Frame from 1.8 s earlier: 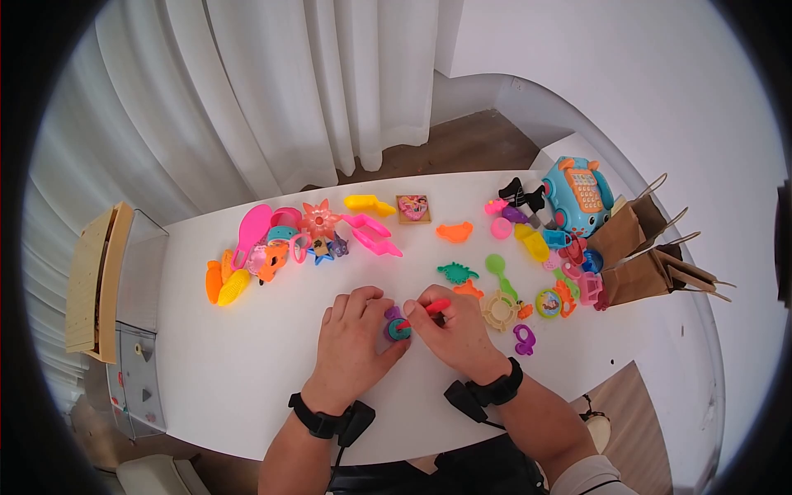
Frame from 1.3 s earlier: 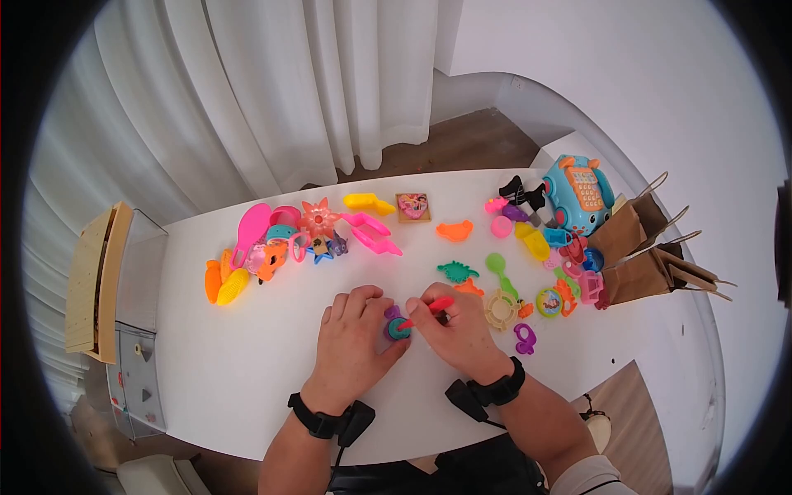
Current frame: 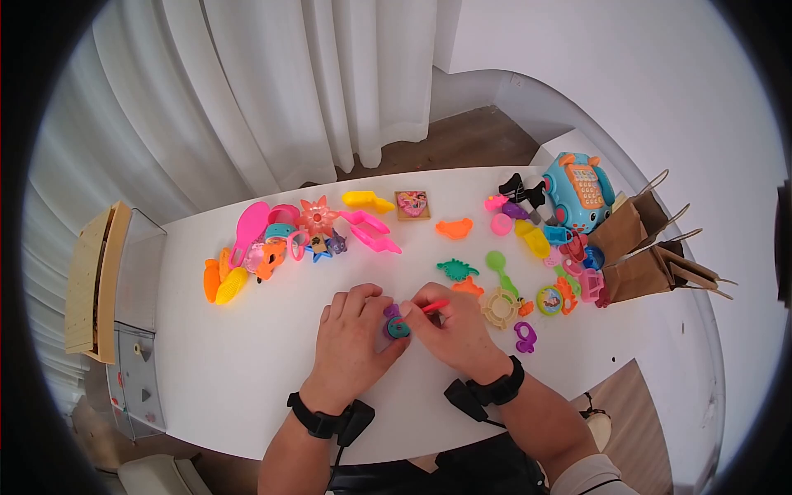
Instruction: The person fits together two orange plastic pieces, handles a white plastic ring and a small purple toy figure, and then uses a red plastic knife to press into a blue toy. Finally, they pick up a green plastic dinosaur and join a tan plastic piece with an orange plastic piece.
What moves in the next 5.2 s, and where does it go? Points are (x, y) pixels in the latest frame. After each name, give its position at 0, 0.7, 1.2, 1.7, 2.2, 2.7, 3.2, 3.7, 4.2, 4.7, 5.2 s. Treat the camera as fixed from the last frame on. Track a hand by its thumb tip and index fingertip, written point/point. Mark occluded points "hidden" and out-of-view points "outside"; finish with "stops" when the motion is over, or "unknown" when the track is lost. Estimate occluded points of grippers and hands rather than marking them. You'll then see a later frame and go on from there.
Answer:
red plastic knife: (426, 309) (429, 309) (430, 311) (428, 315) (428, 315) (428, 315) (428, 314) (428, 314) (428, 312) (426, 312) (430, 326)

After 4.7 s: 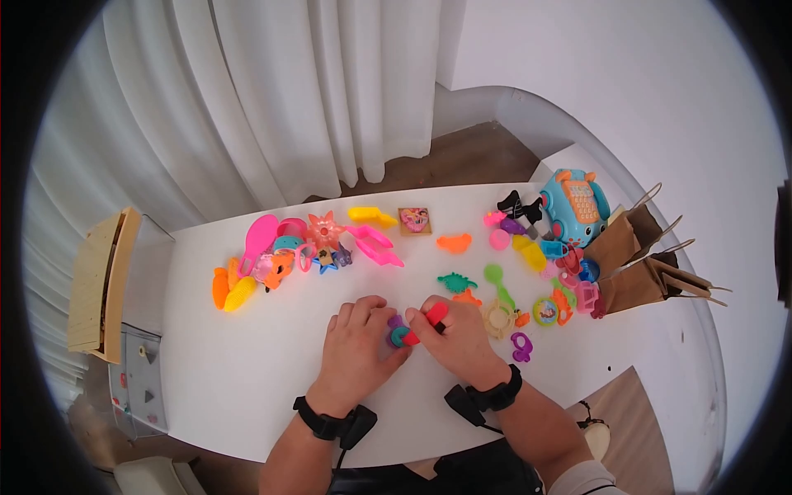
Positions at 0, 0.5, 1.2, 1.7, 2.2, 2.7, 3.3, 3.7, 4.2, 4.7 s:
red plastic knife: (427, 322) (430, 335) (441, 324) (440, 325) (439, 325) (499, 288) (427, 338) (411, 351) (455, 341) (493, 334)
teal-blue and purple toy: (397, 332) (397, 335) (402, 334) (402, 334) (401, 335) (396, 321) (376, 342) (368, 346) stops
left hand: (402, 348)/(393, 314) (402, 351)/(392, 319) (403, 352)/(400, 316) (404, 351)/(400, 315) (403, 351)/(398, 315) (399, 339)/(395, 302) (384, 354)/(377, 327) (375, 355)/(365, 334) (375, 357)/(364, 335) (380, 360)/(368, 339)
right hand: (411, 314)/(425, 325) (411, 333)/(429, 339) (423, 322)/(434, 327) (423, 322)/(433, 328) (419, 326)/(424, 327) (484, 282)/(479, 279) (428, 342)/(418, 321) (415, 372)/(403, 348) (459, 370)/(450, 328) (484, 328)/(483, 299)

